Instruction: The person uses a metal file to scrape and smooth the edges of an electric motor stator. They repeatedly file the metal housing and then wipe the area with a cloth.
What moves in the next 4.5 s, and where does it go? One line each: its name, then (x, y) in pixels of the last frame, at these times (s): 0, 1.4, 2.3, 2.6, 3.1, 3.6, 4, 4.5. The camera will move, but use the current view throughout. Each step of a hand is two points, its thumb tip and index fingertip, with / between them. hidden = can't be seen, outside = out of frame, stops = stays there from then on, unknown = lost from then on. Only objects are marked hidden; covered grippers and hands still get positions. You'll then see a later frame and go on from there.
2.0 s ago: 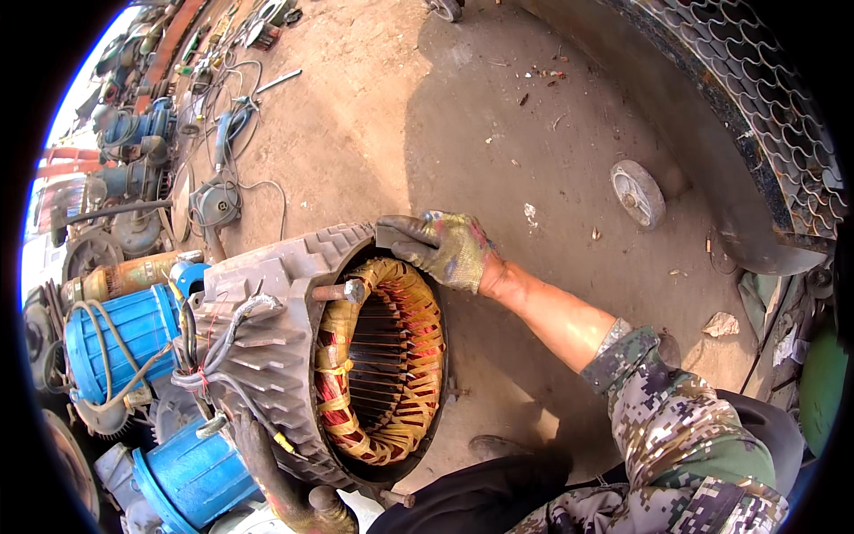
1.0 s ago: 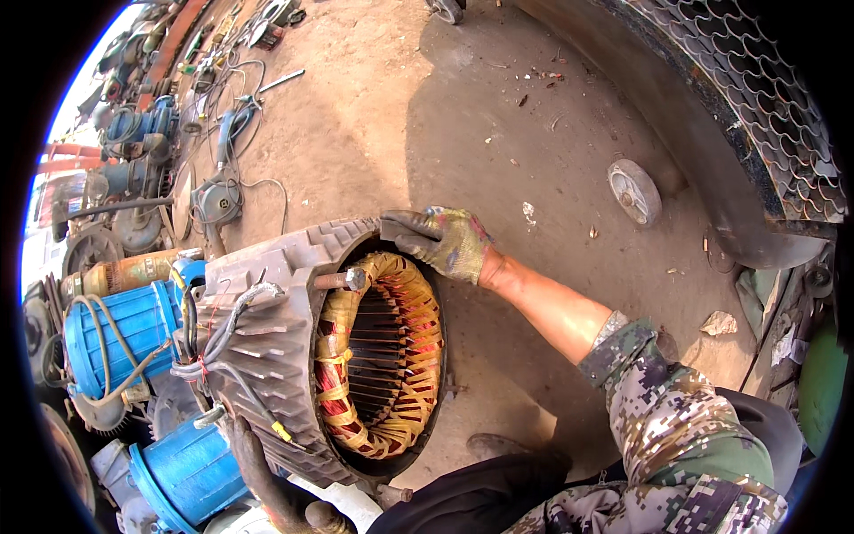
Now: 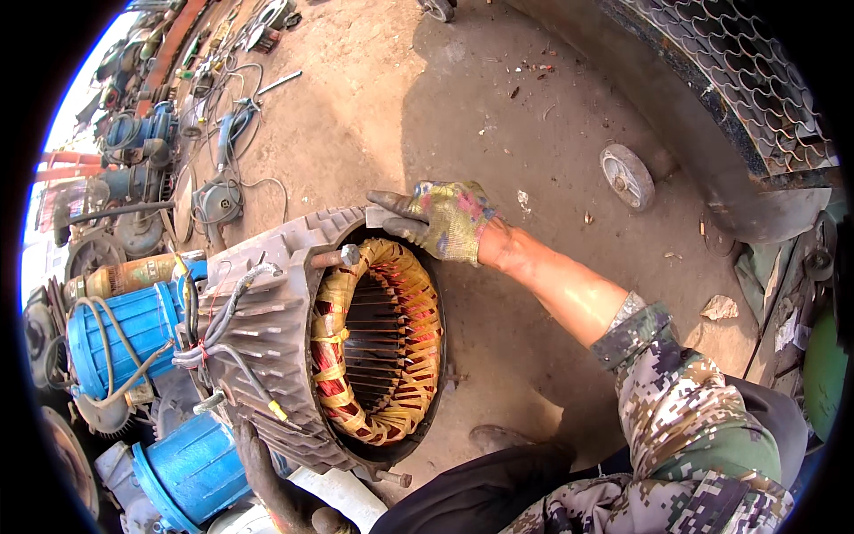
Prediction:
flat metal file (scraper blade): (382, 218) (378, 217) (390, 209) (424, 218) (408, 225) (413, 213) (420, 223) (397, 218)
right hand: (398, 222)/(381, 209) (393, 228)/(384, 204) (398, 222)/(388, 194) (438, 230)/(430, 212) (440, 238)/(414, 216) (437, 228)/(430, 205) (430, 241)/(421, 217) (426, 223)/(413, 206)

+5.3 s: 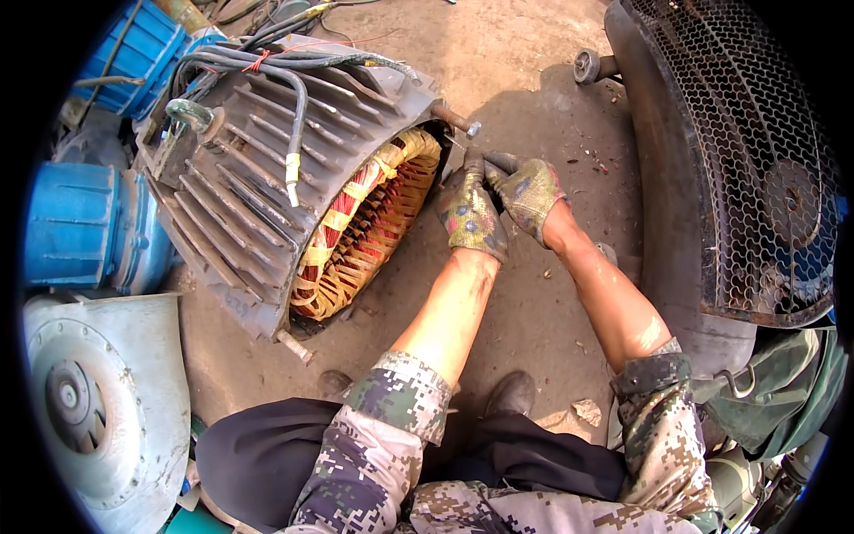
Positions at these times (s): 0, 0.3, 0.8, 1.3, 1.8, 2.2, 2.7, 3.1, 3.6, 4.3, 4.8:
flat metal file (scraper blade): (468, 151) (471, 148) (465, 159) (504, 198) (525, 205) (474, 160) (464, 142) (467, 157) (468, 147) (479, 158) (473, 152)
left hand: (467, 154)/(490, 165) (470, 151)/(488, 165) (464, 165)/(483, 174) (481, 197)/(482, 194) (486, 210)/(481, 208) (482, 194)/(488, 190) (465, 140)/(492, 148) (468, 152)/(493, 161) (465, 147)/(488, 165) (475, 149)/(492, 162) (472, 146)/(490, 159)
right hand: (482, 171)/(480, 160) (486, 168)/(487, 152) (477, 179)/(472, 174) (517, 209)/(516, 229) (544, 218)/(528, 223) (493, 175)/(482, 176) (487, 160)/(486, 156) (484, 168)/(481, 163) (482, 166)/(483, 154) (488, 172)/(486, 164) (485, 164)/(487, 159)

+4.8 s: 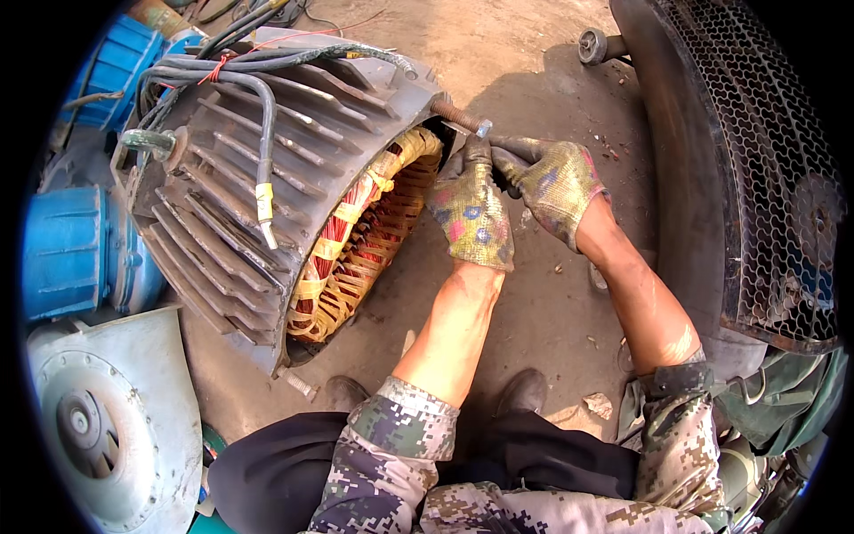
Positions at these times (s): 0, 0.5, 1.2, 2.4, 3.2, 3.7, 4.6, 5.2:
flat metal file (scraper blade): (478, 142) (476, 140) (505, 166) (472, 148) (505, 139) (522, 193) (488, 171) (474, 153)
left hand: (477, 136)/(497, 150) (483, 138)/(504, 151) (484, 166)/(484, 158) (471, 149)/(483, 162) (502, 145)/(515, 148) (491, 160)/(497, 157) (492, 203)/(488, 175) (465, 148)/(477, 155)
right hand: (492, 155)/(494, 149) (496, 156)/(496, 152) (516, 187)/(523, 168) (487, 177)/(493, 176) (521, 170)/(525, 170) (536, 217)/(543, 227) (507, 195)/(507, 193) (484, 176)/(488, 168)

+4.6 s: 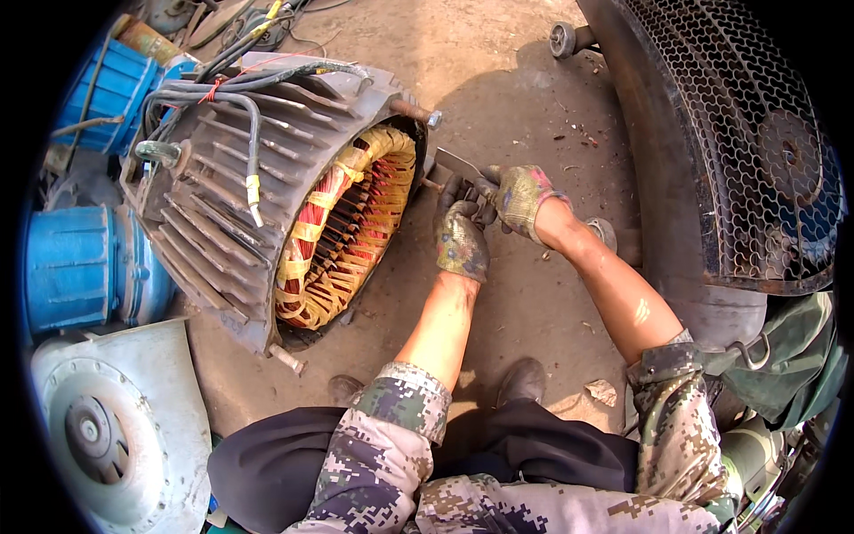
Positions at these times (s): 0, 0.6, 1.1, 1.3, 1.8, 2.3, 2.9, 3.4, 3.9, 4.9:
flat metal file (scraper blade): (463, 168) (447, 152) (453, 146) (446, 141) (444, 134) (485, 160) (447, 159) (445, 139) (444, 137) (500, 200)
left hand: (470, 198)/(465, 172) (438, 148)/(450, 154) (443, 145)/(462, 146) (436, 139)/(454, 142) (432, 137)/(455, 137) (462, 158)/(480, 152) (439, 154)/(457, 156) (436, 140)/(459, 140) (436, 137)/(457, 142) (470, 170)/(482, 168)
right hand: (481, 188)/(483, 187) (457, 172)/(463, 166) (471, 170)/(475, 165) (465, 166)/(467, 159) (468, 166)/(466, 155) (495, 185)/(501, 193) (459, 178)/(466, 174) (463, 164)/(468, 161) (460, 164)/(468, 163) (514, 216)/(517, 229)

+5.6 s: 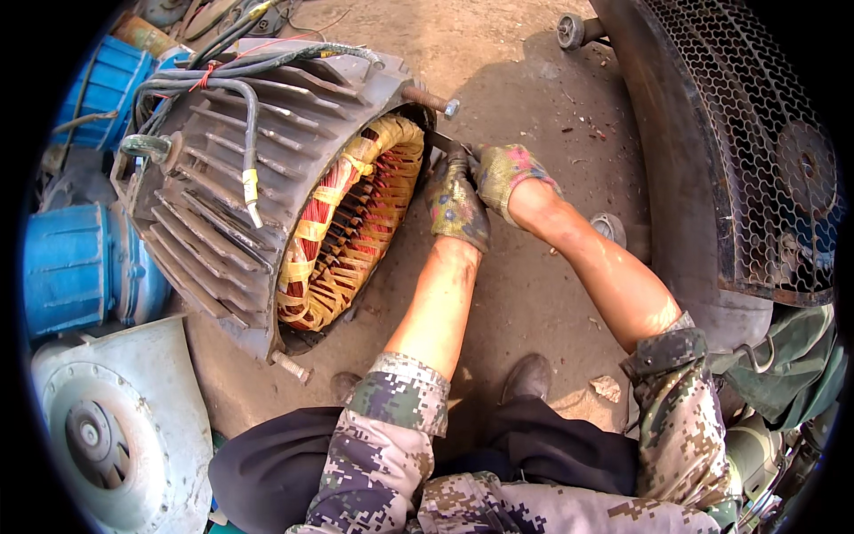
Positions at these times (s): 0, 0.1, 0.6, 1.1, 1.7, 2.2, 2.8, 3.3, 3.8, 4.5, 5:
flat metal file (scraper blade): (452, 147) (453, 147) (464, 138) (459, 134) (475, 112) (467, 160) (458, 141) (461, 136) (458, 130) (504, 124) (503, 214)
left hand: (454, 147)/(470, 144) (448, 145)/(464, 145) (460, 134)/(475, 144) (455, 132)/(471, 139) (481, 119)/(499, 130) (461, 162)/(486, 163) (449, 144)/(472, 143) (451, 130)/(471, 134) (457, 130)/(475, 134) (513, 133)/(527, 141) (470, 174)/(475, 168)
right hand: (471, 171)/(477, 168) (467, 168)/(472, 163) (482, 161)/(491, 160) (479, 158)/(488, 159) (495, 144)/(497, 141) (486, 194)/(488, 191) (479, 165)/(480, 156) (478, 151)/(494, 157) (485, 153)/(495, 154) (517, 157)/(525, 168) (526, 229)/(534, 248)

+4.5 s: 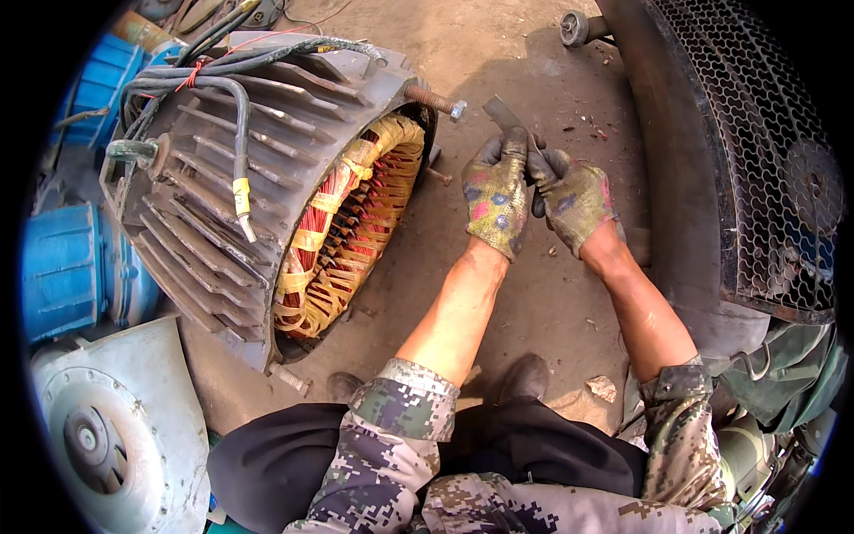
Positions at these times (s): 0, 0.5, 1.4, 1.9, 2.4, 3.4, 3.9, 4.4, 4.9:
flat metal file (scraper blade): (510, 123) (505, 214) (463, 149) (454, 143) (461, 127) (471, 134) (476, 133) (462, 151) (475, 135)
left hand: (519, 132)/(533, 141) (472, 172)/(477, 166) (460, 145)/(469, 146) (444, 140)/(456, 142) (458, 129)/(469, 130) (463, 133)/(478, 141) (467, 129)/(476, 135) (456, 148)/(469, 153) (459, 128)/(471, 132)
right hand: (523, 157)/(529, 168) (529, 231)/(537, 250) (483, 169)/(494, 171) (474, 163)/(487, 168) (498, 160)/(499, 156) (499, 168)/(504, 167) (494, 154)/(508, 160) (491, 177)/(497, 176) (490, 155)/(507, 164)

